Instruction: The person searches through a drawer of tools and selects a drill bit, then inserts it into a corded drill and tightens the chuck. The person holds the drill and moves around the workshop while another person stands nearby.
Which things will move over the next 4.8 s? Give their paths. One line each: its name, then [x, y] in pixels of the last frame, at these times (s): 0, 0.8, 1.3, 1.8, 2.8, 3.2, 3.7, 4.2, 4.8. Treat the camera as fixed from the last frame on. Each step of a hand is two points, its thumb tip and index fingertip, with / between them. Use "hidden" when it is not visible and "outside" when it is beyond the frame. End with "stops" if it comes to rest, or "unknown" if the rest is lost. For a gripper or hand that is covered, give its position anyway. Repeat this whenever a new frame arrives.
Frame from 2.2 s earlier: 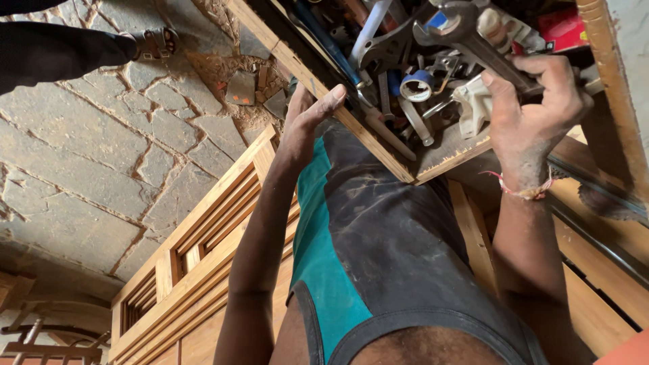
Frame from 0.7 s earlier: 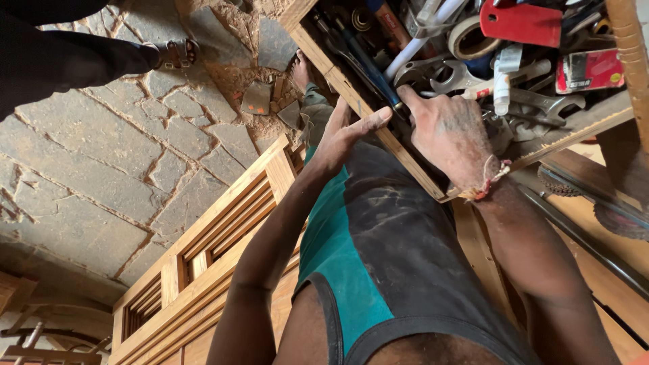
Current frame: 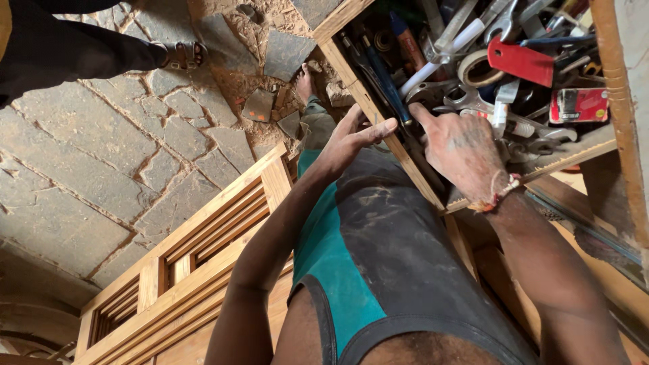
steel drill bit: hidden hidden [488, 133] [436, 139] [420, 118] [451, 147] [477, 113] [424, 74] [431, 85]
clear plastic tube: hidden hidden [471, 127] [426, 127] [409, 104] [362, 69] [408, 97] [425, 91] [432, 109]
white plastic tube cap: hidden [427, 142] [534, 152] [452, 160] [475, 165] [508, 191] [536, 172] [470, 142] hidden
left hand: [390, 125]/[385, 106] [376, 116]/[363, 96] [383, 110]/[382, 84] [431, 121]/[442, 119] [398, 86]/[418, 85] [350, 52]/[366, 45] [406, 81]/[411, 66] [426, 71]/[434, 59] [437, 89]/[437, 76]
right hand: [427, 134]/[416, 105] [421, 152]/[425, 139] [509, 150]/[520, 140] [441, 163]/[443, 159] [442, 169]/[443, 159] [479, 174]/[473, 180] [497, 149]/[492, 157] [441, 136]/[458, 124] [438, 143]/[450, 128]

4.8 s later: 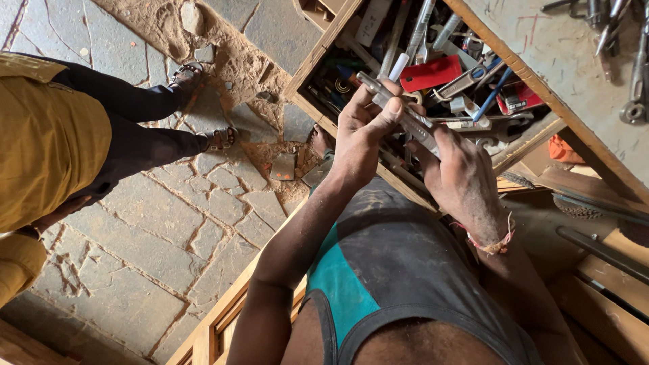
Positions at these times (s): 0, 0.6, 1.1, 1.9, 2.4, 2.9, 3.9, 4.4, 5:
power drill with green cord: hidden hidden hidden hidden hidden outside [183, 127] [262, 167] [269, 168]
steel drill bit: [398, 101] [408, 111] [411, 107] [380, 90] [485, 123] [473, 106] outside outside outside
clear plastic tube: [408, 122] [416, 130] [410, 170] hidden hidden hidden [409, 146] stops
left hand: [398, 104]/[399, 93] [412, 117]/[411, 105] [414, 110]/[419, 105] [390, 95]/[392, 90] unknown
right hand: [422, 151]/[429, 136] [412, 145]/[417, 135] [404, 183]/[412, 164] [405, 154]/[429, 106] [490, 143]/[489, 137] [476, 113]/[480, 108] outside outside outside

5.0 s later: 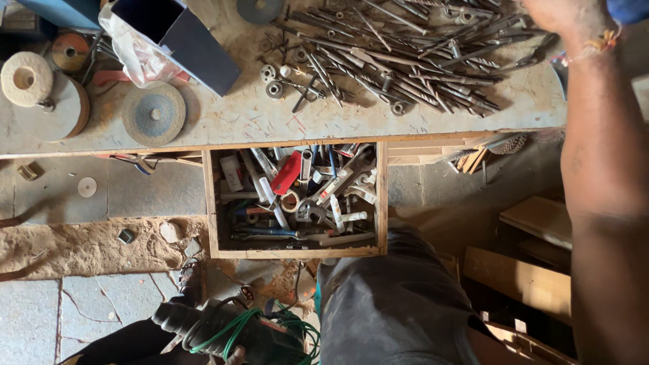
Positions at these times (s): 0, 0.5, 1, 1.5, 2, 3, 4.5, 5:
power drill with green cord: [235, 332] [249, 317] [263, 323] [252, 326] [236, 336] [270, 310] stops
steel drill bit: [510, 5] outside [374, 77] [286, 156] [254, 187] [194, 243] [198, 252] [200, 248]
left hand: [221, 310]/[203, 291] [240, 313]/[225, 288] [256, 331]/[244, 299] [250, 337]/[245, 296] [234, 347]/[231, 306] [272, 333]/[262, 287] stops
right hand: [520, 10]/[528, 5] [488, 6]/outside [413, 93]/[418, 87] [321, 170]/[327, 161] [347, 141]/[350, 129] [180, 233]/[180, 230] [191, 250]/[197, 245] [199, 255]/[204, 250]

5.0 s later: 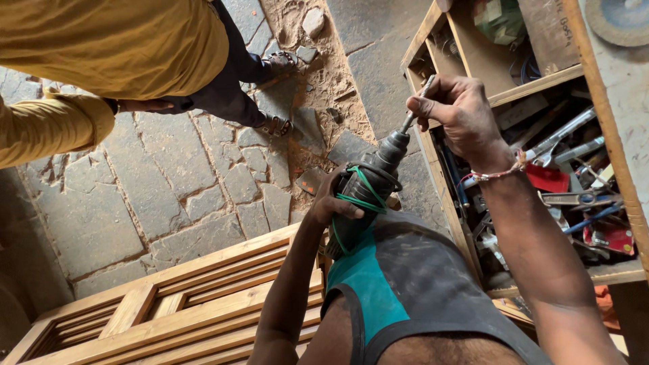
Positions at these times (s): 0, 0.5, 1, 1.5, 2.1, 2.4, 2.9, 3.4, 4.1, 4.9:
wooden tool drawer: [532, 188] [532, 188] [515, 182] [479, 206] [473, 235] [479, 229] [485, 214] [478, 202] [491, 211] [491, 211]
power drill with green cord: [363, 195] [363, 196] [307, 160] [314, 156] [314, 158] [318, 153] [319, 168] [334, 155] [296, 219] [313, 210]
steel drill bit: [418, 103] [419, 117] [306, 53] [322, 49] [319, 39] [338, 35] [336, 52] [366, 28] [296, 118] [363, 120]
left hand: [353, 215]/[366, 172] [349, 216]/[362, 172] [304, 170]/[307, 137] [309, 163]/[316, 134] [307, 165]/[313, 134] [312, 160]/[318, 130] [314, 176]/[321, 144] [327, 165]/[337, 127] [292, 231]/[299, 185] [311, 220]/[321, 182]
right hand: [410, 107]/[416, 109] [414, 121]/[419, 124] [422, 226]/[443, 211] [426, 299]/[417, 298] [442, 295]/[425, 274] [450, 280]/[427, 251] [449, 275]/[431, 243] [451, 264]/[443, 239] [477, 225]/[456, 195] [503, 282]/[525, 280]

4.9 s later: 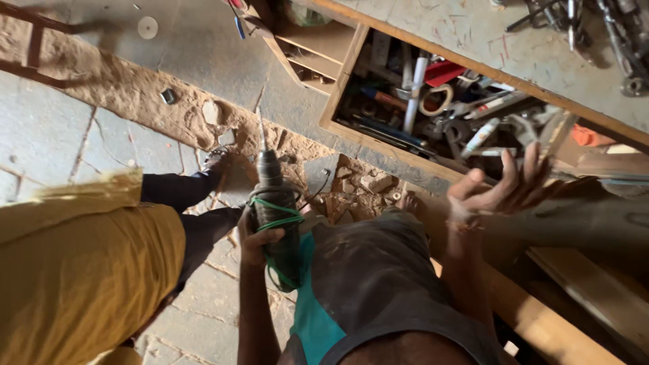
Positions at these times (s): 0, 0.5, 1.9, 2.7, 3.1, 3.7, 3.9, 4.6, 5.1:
wooden tool drawer: [446, 112] [446, 112] [462, 114] outside stops
power drill with green cord: [277, 223] [289, 196] [294, 200] [308, 203] [310, 220] [270, 238] [233, 239] [154, 187] [128, 122]
steel drill bit: [261, 129] [292, 92] [304, 100] [299, 105] [300, 119] [320, 121] [301, 128] [207, 85] [120, 23]
left hand: [276, 233]/[273, 197] [293, 207]/[297, 174] [304, 217]/[303, 181] [308, 224]/[294, 180] [311, 245]/[293, 194] [305, 223]/[272, 180] [279, 215]/[226, 177] [192, 199]/[136, 181] [148, 174]/[84, 159]
right hand: [481, 168]/[506, 150] [469, 181]/[476, 182] [441, 160]/[439, 150] [360, 167]/[351, 159] [322, 228]/[303, 197] [322, 206]/[311, 194] [293, 183]/[279, 171] [189, 164]/[185, 155] [113, 156]/[133, 116]

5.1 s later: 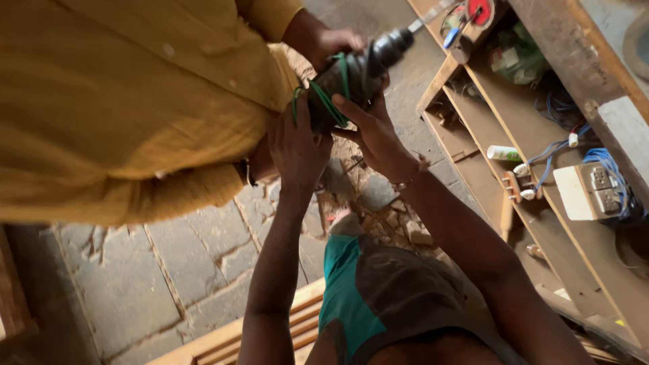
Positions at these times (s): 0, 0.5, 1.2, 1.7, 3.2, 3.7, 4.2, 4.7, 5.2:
power drill with green cord: [345, 81] outside outside hidden hidden hidden hidden hidden hidden
steel drill bit: [431, 15] outside hidden hidden hidden hidden hidden hidden hidden
left hand: [324, 128]/[302, 90] [339, 53]/[288, 31] [383, 19]/outside outside outside outside outside outside outside
right hand: [340, 104]/[353, 80] [477, 75]/[468, 52] [540, 63]/[568, 38] [483, 51]/[494, 43] unknown

